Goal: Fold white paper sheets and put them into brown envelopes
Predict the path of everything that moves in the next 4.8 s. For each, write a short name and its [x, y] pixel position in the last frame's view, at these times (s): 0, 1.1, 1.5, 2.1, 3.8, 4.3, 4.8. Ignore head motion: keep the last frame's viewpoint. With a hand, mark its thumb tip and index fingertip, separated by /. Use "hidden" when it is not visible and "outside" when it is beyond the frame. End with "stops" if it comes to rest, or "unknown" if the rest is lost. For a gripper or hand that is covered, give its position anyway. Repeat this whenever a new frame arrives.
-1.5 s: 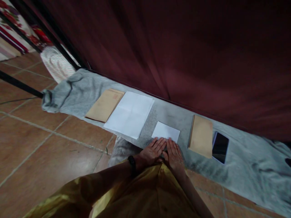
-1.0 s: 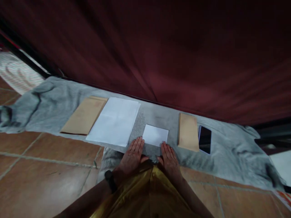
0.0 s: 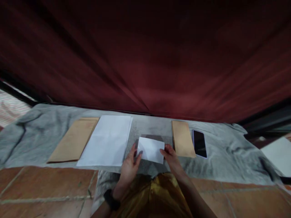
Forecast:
folded white paper sheet: [151, 150] [152, 151] [148, 150] [156, 147] stops
brown envelope: [72, 140] [59, 138] [105, 138] [130, 145] [154, 167] [156, 169] [152, 167]
left hand: [139, 154]/[135, 144] [48, 139]/[44, 139] [112, 146]/[109, 142] [132, 151]/[129, 151] [159, 176]/[169, 166] [158, 173]/[171, 169] [151, 178]/[157, 160]
right hand: [161, 149]/[161, 150] [163, 149]/[163, 145] [154, 149]/[154, 141] [146, 150]/[143, 149] unknown

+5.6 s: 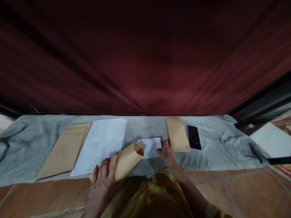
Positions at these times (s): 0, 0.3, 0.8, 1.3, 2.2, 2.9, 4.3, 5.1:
folded white paper sheet: [150, 148] [148, 148] [155, 148] [160, 149] [169, 150] [169, 154] [161, 143] hidden
brown envelope: [120, 165] [118, 165] [122, 164] [123, 164] [125, 164] [126, 164] [134, 157] [135, 139]
left hand: [121, 173]/[115, 157] [119, 174]/[113, 157] [123, 172]/[114, 156] [122, 173]/[117, 157] [125, 172]/[119, 155] [125, 172]/[122, 155] [134, 164]/[128, 148] [132, 154]/[121, 139]
right hand: [159, 149]/[161, 144] [159, 149]/[158, 145] [164, 147]/[162, 146] unknown

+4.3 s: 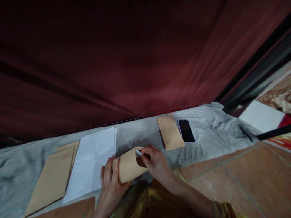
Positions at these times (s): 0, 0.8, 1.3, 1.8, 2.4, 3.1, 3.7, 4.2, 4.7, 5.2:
brown envelope: [126, 168] [124, 148] [134, 139] [137, 142] stops
left hand: [128, 174]/[117, 160] [124, 165]/[108, 153] [142, 159]/[132, 151] [137, 159]/[131, 155] [137, 157]/[132, 155] [135, 163]/[132, 161] [135, 167]/[139, 158] [141, 172]/[142, 161] [141, 173]/[139, 162] [140, 174]/[139, 162]
right hand: [143, 155]/[140, 155] [147, 147]/[150, 149] [145, 152]/[148, 152] unknown

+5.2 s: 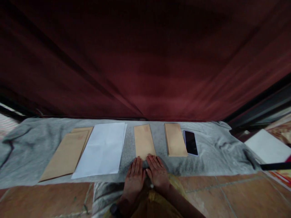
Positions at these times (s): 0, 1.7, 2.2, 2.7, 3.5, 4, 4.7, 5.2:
brown envelope: [145, 142] [145, 142] [143, 141] [143, 142] [144, 133] [143, 140] [148, 142] [147, 143]
left hand: [141, 171]/[142, 159] [140, 156]/[139, 156] [146, 156]/[141, 155] [146, 157]/[143, 157] [145, 151]/[145, 149] [146, 157]/[144, 156] [144, 156]/[141, 153] [138, 157]/[138, 152]
right hand: [148, 169]/[146, 158] [148, 169]/[147, 157] [153, 168]/[152, 155] [146, 165]/[145, 155] [157, 148]/[153, 146] [155, 153]/[154, 156] [157, 154]/[157, 154] [149, 170]/[146, 159]

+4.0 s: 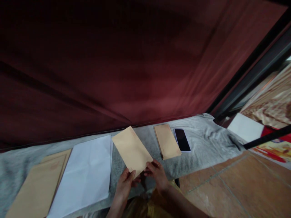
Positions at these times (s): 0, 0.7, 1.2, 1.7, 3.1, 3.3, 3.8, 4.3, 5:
brown envelope: [132, 151] [139, 151] [139, 152] [139, 150] [138, 151] [138, 151] [139, 149] [142, 143] [168, 139]
left hand: [138, 170]/[136, 168] [136, 168]/[133, 165] [130, 171]/[130, 165] [141, 185]/[141, 171] stops
right hand: [147, 162]/[147, 165] [150, 162]/[151, 162] [145, 182]/[140, 170] [149, 181]/[143, 169] [141, 155]/[140, 147] [142, 149]/[141, 143] [151, 163]/[148, 158] [155, 158]/[154, 154] [184, 155]/[180, 152]

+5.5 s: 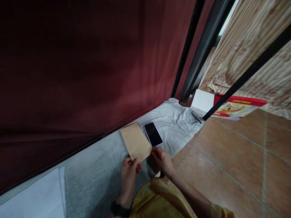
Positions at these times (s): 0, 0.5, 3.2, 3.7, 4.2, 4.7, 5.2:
left hand: [138, 158]/[135, 159] [130, 158]/[127, 154] [130, 152]/[127, 147] [131, 153]/[129, 147] [136, 168]/[131, 154] [136, 167]/[137, 158] [137, 168]/[137, 157]

